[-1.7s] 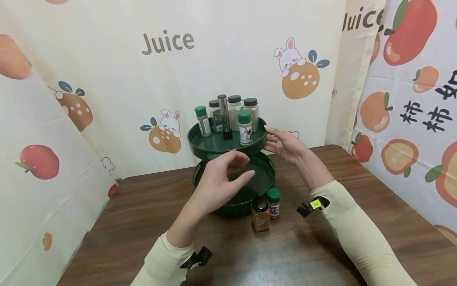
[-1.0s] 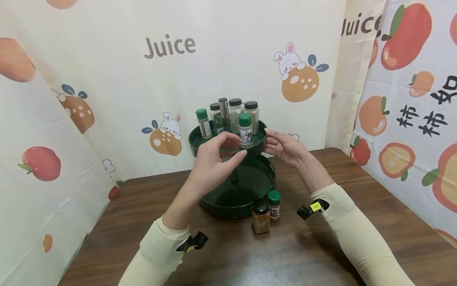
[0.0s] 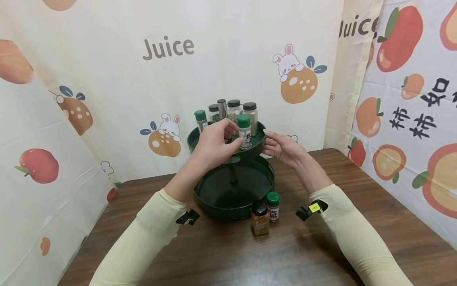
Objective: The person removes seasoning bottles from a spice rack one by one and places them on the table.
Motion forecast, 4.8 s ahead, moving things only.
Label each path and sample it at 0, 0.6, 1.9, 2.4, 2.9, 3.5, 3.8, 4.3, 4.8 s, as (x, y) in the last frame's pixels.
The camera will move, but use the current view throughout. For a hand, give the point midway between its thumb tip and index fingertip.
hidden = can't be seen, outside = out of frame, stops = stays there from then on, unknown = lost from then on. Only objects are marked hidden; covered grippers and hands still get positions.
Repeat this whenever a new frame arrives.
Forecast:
green-capped white seasoning bottle: (245, 132) (245, 132) (243, 131) (243, 130) (242, 129) (241, 121) (240, 121) (238, 124) (236, 132)
left hand: (240, 134) (238, 124) (248, 126) (247, 125) (248, 123) (246, 117) (246, 114) (243, 119) (242, 125)

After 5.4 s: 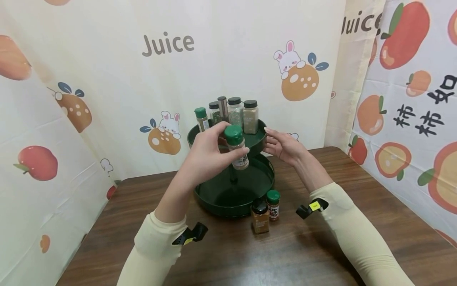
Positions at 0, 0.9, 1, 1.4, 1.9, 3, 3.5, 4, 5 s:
green-capped white seasoning bottle: (237, 147) (236, 168) (236, 171) (239, 183) (240, 194) (244, 217) stops
green two-tier rotating spice rack: (231, 173) (231, 173) (231, 173) (231, 173) (231, 173) (231, 173) (231, 173) (231, 173) (232, 154)
left hand: (243, 143) (243, 165) (243, 168) (246, 181) (246, 194) (249, 218) (249, 222) stops

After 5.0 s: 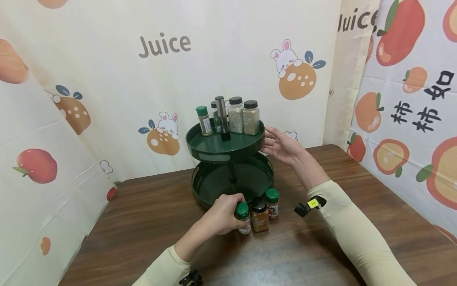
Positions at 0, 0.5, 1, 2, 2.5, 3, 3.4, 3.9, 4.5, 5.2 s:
right hand: (262, 127) (261, 130) (256, 138) (261, 134) (260, 135) (264, 127) (262, 130) (257, 139) (261, 129) (256, 135)

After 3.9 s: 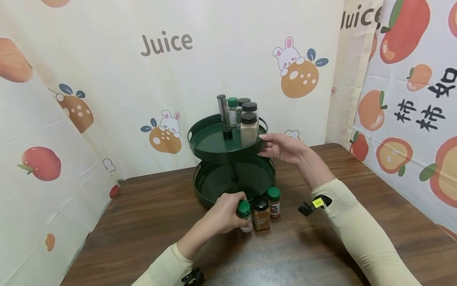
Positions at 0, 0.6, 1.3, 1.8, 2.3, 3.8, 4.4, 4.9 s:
right hand: (259, 138) (263, 127) (258, 133) (263, 126) stops

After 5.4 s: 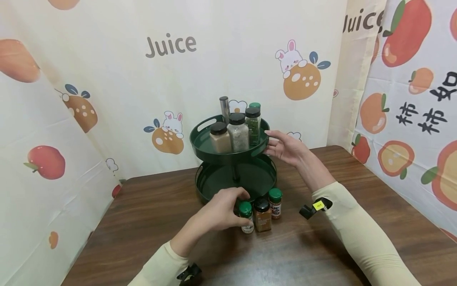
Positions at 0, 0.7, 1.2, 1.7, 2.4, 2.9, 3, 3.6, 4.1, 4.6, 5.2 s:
black-capped jar of beige powder: (221, 138) (221, 138) (221, 138) (221, 138) (220, 138) (220, 137) (219, 136) (215, 128) (210, 125) (207, 148) (209, 179)
left hand: (251, 212) (226, 183) (210, 145) (217, 133) (225, 135) (225, 136) (224, 136) (220, 123) (215, 120) (212, 144) (214, 175)

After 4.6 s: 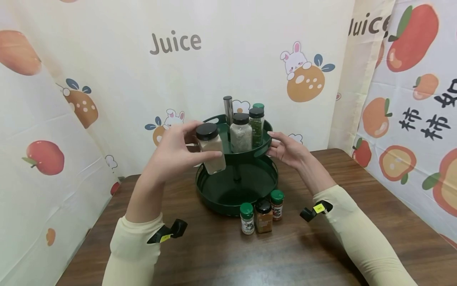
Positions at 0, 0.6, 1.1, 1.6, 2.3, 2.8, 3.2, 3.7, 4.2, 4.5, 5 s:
black-capped jar of beige powder: (211, 148) (213, 179) (217, 192) (221, 205) (226, 215) (228, 218) stops
left hand: (217, 144) (218, 176) (223, 190) (226, 203) (232, 215) stops
right hand: (268, 131) (268, 131) (267, 131) (267, 131) (267, 132) (267, 131) (267, 133) (261, 140) (265, 131) (269, 128) (265, 134)

